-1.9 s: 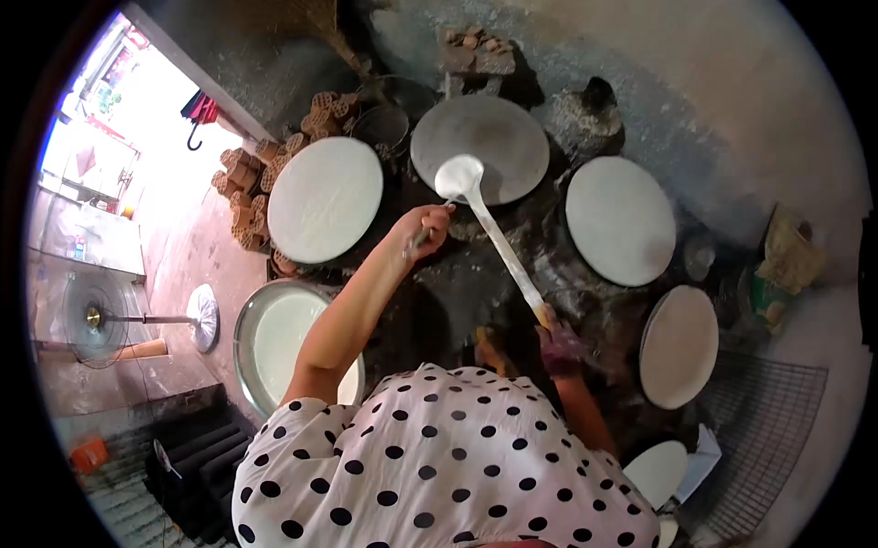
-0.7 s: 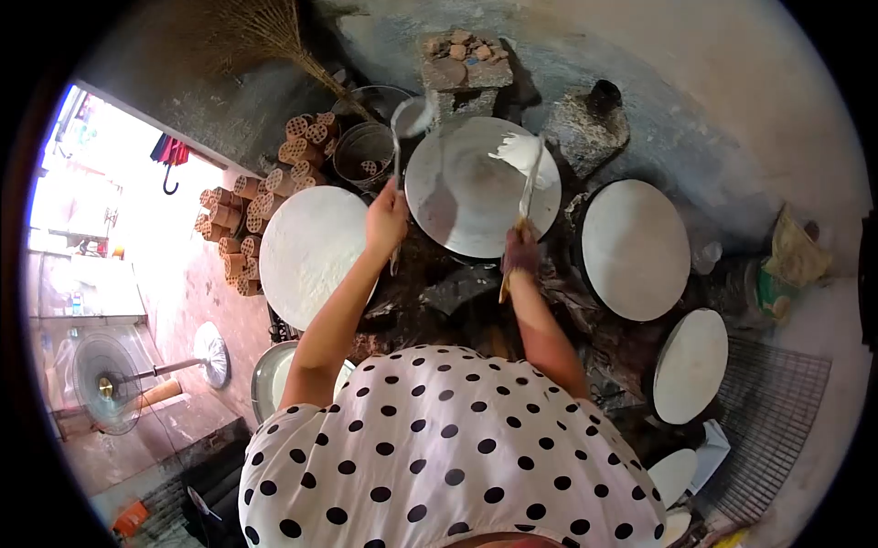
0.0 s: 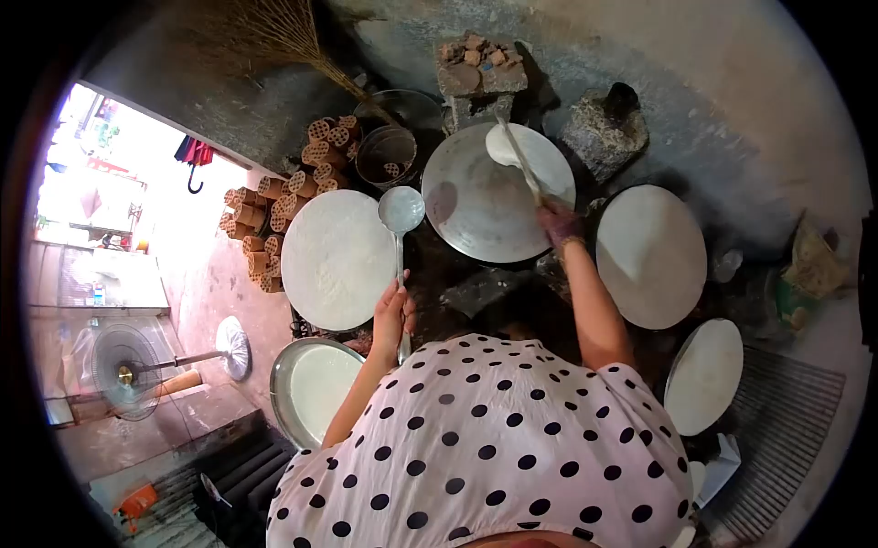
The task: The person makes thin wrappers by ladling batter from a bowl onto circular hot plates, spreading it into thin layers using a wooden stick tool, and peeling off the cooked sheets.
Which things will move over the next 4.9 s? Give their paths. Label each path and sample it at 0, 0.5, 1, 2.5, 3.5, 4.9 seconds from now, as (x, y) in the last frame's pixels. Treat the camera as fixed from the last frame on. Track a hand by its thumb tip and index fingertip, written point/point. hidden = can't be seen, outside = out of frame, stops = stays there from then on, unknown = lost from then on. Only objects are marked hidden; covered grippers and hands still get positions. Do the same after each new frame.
metal ladle: (399, 249) (417, 277) (417, 288) (411, 296) (392, 335) (402, 365)
wooden spreading stick: (527, 171) (511, 173) (499, 171) (492, 185) (585, 220) (507, 278)
left hand: (402, 289)/(409, 274) (420, 316)/(425, 299) (423, 327)/(427, 310) (421, 330)/(423, 314) (404, 372)/(406, 351) (403, 399)/(410, 381)
right hand: (539, 210)/(546, 203) (529, 200)/(530, 192) (518, 201)/(520, 188) (539, 202)/(536, 186) (601, 257)/(598, 242) (522, 304)/(521, 311)

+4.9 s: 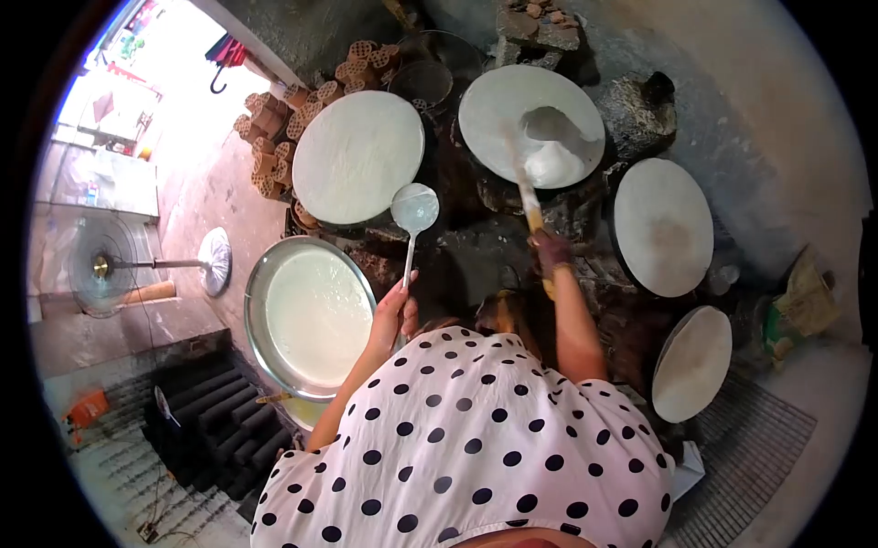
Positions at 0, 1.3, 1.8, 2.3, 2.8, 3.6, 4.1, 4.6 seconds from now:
metal ladle: (410, 249) (445, 203) (446, 212) (491, 147) (489, 140) (560, 296) (626, 376) (682, 435)
wooden spreading stick: (528, 200) (597, 166) (567, 152) (584, 171) (561, 174) (602, 317) (690, 333) outside
thin round wrapper: (693, 363) (693, 363) (693, 363) (693, 363) (693, 363) (693, 363) (698, 373) (681, 532)
left hand: (403, 287)/(414, 272) (436, 243)/(448, 230) (437, 247)/(448, 235) (493, 163)/(499, 163) (482, 167)/(493, 163) (529, 336)/(536, 319) (599, 398)/(604, 389) (667, 440)/(670, 439)
right hand: (539, 229)/(535, 237) (588, 185)/(589, 182) (575, 179)/(575, 176) (585, 215)/(589, 203) (566, 189)/(569, 183) (592, 367)/(598, 363) (681, 358)/(690, 357) outside

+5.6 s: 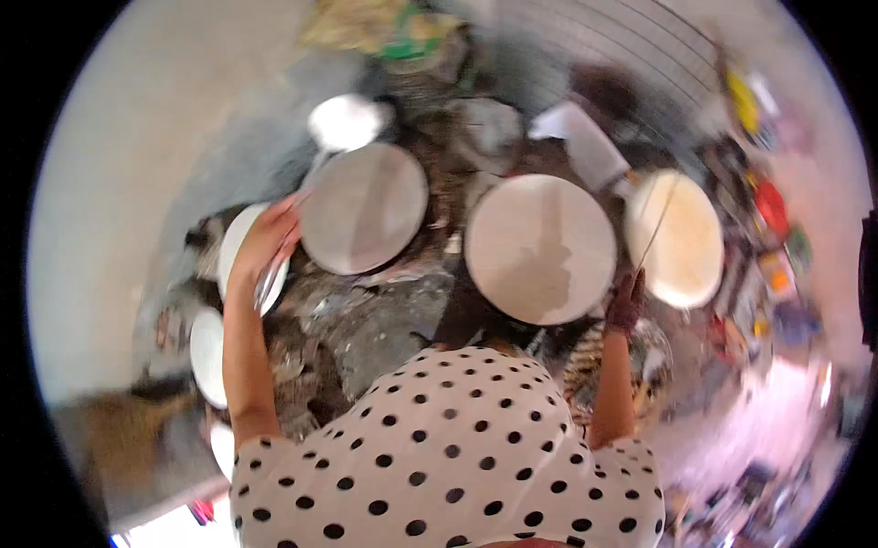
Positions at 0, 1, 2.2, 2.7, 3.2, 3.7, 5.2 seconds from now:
metal ladle: (316, 164) (341, 175) (258, 304) (295, 397) (303, 403) (308, 400) (321, 425)
wooden spreading stick: (648, 249) (400, 226) (398, 196) (405, 178) (376, 184) (352, 208) (388, 227)
left hand: (298, 206)/(311, 195) (332, 202)/(334, 182) (266, 334)/(272, 328) (303, 412)/(314, 417) (313, 419)/(324, 421) (317, 414)/(328, 419) (336, 440)/(347, 441)
right hand: (629, 277)/(636, 270) (396, 261)/(406, 246) (406, 236)/(409, 217) (411, 199)/(418, 197) (390, 204)/(393, 192) (381, 216)/(386, 204) (427, 216)/(419, 205)

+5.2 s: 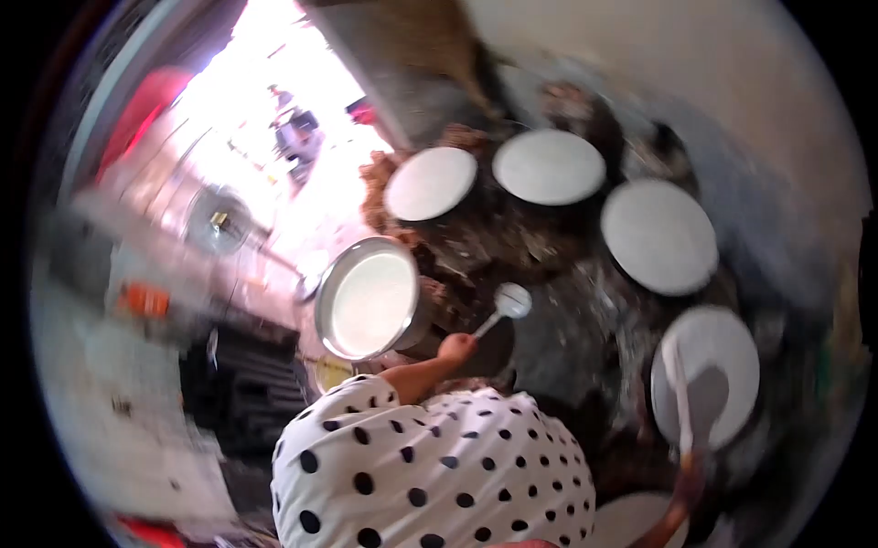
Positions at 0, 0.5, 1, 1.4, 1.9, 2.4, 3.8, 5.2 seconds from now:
metal ladle: (491, 321) (493, 300) (491, 287) (508, 290) (542, 298) (587, 318) (583, 347) (602, 351)
wooden spreading stick: (683, 418) (662, 376) (652, 343) (649, 418) (664, 437) (658, 430) (690, 422) (667, 446)
left hand: (475, 339)/(472, 348) (474, 312)/(471, 319) (458, 301)/(458, 301) (476, 302)/(479, 303) (504, 313)/(507, 315) (543, 325)/(548, 331) (545, 361)/(556, 362) (579, 357)/(585, 361)
right hand: (683, 463)/(694, 452) (639, 388)/(640, 393) (637, 347)/(625, 353) (633, 419)/(622, 411) (636, 442)/(633, 444) (638, 454)/(640, 455) (666, 435)/(672, 433) (635, 455)/(643, 462)

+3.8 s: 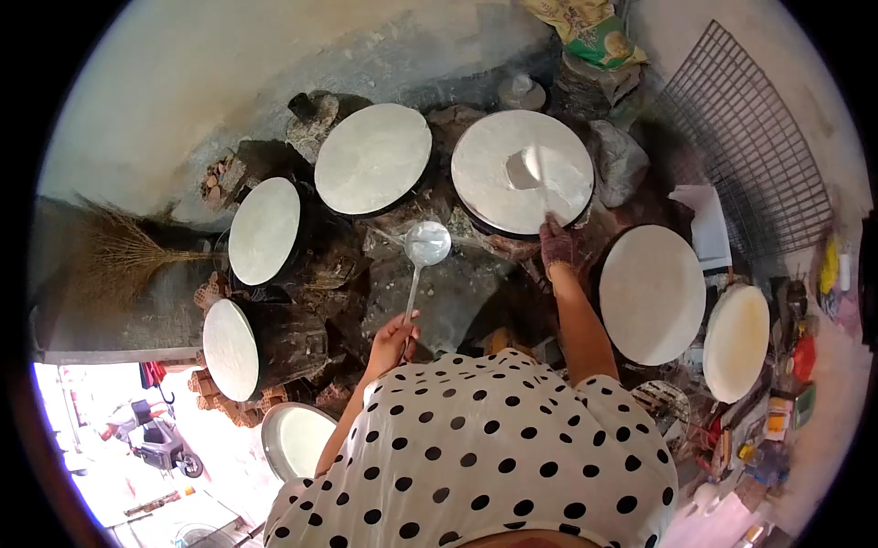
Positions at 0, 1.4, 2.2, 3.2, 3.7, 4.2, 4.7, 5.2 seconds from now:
metal ladle: (414, 284) (429, 265) (460, 208) (318, 394) (247, 400) (250, 363) (230, 373) (253, 430)
wooden spreading stick: (545, 199) (559, 228) (556, 215) (403, 307) (326, 309) (273, 296) (242, 327) (265, 440)
left hand: (411, 326)/(418, 314) (424, 290)/(432, 285) (456, 233)/(471, 231) (326, 397)/(324, 392) (261, 415)/(263, 402) (257, 374)/(261, 364) (236, 376)/(243, 369) (257, 423)/(262, 419)
right hand: (545, 227)/(547, 219) (554, 263)/(566, 256) (550, 248)/(545, 245) (406, 315)/(402, 296) (356, 330)/(364, 328) (300, 310)/(300, 313) (261, 326)/(265, 328) (230, 312)/(232, 305)

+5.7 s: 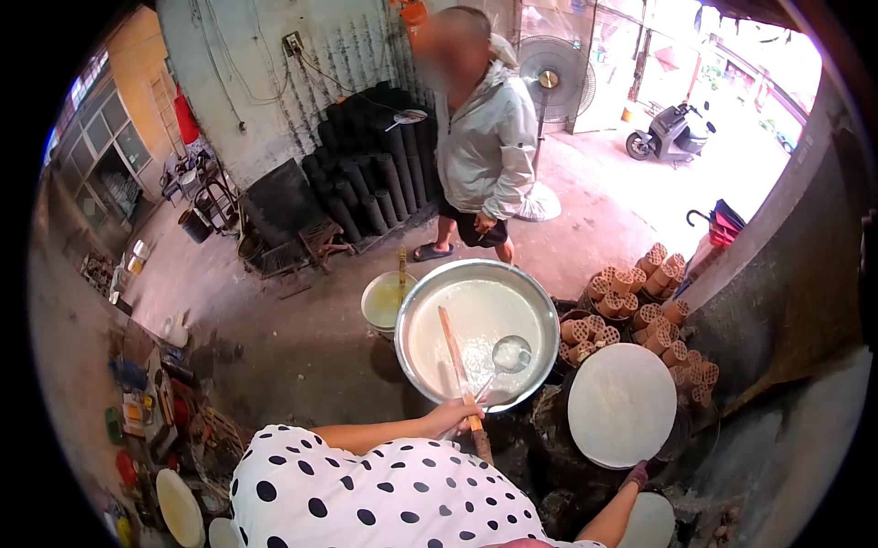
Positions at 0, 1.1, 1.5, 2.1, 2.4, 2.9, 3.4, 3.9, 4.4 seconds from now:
metal ladle: (490, 381) (493, 375) (480, 367) (482, 362) (508, 365) (520, 352) (511, 357) (521, 356) (530, 366)
wooden spreading stick: (465, 386) (474, 379) (466, 377) (466, 373) (494, 386) (503, 377) (495, 383) stops
thin round wrapper: (621, 406) (621, 406) (621, 406) (621, 406) (621, 406) (621, 406) (622, 404) (661, 391) (615, 447)
left hand: (479, 409)/(484, 409) (481, 396)/(491, 394) (478, 384)/(485, 385) (484, 379)/(489, 385) (504, 383)/(502, 394) (509, 373)/(513, 368) (501, 378)/(505, 372) (509, 377)/(515, 370) (507, 384)/(515, 378)
right hand: (645, 458)/(633, 474) (560, 460)/(552, 462) (552, 454)/(550, 457) (553, 374)/(546, 375) (660, 442)/(659, 445) (665, 385)/(674, 376) (667, 377)/(674, 375) (687, 377)/(692, 371) (617, 493)/(618, 494)

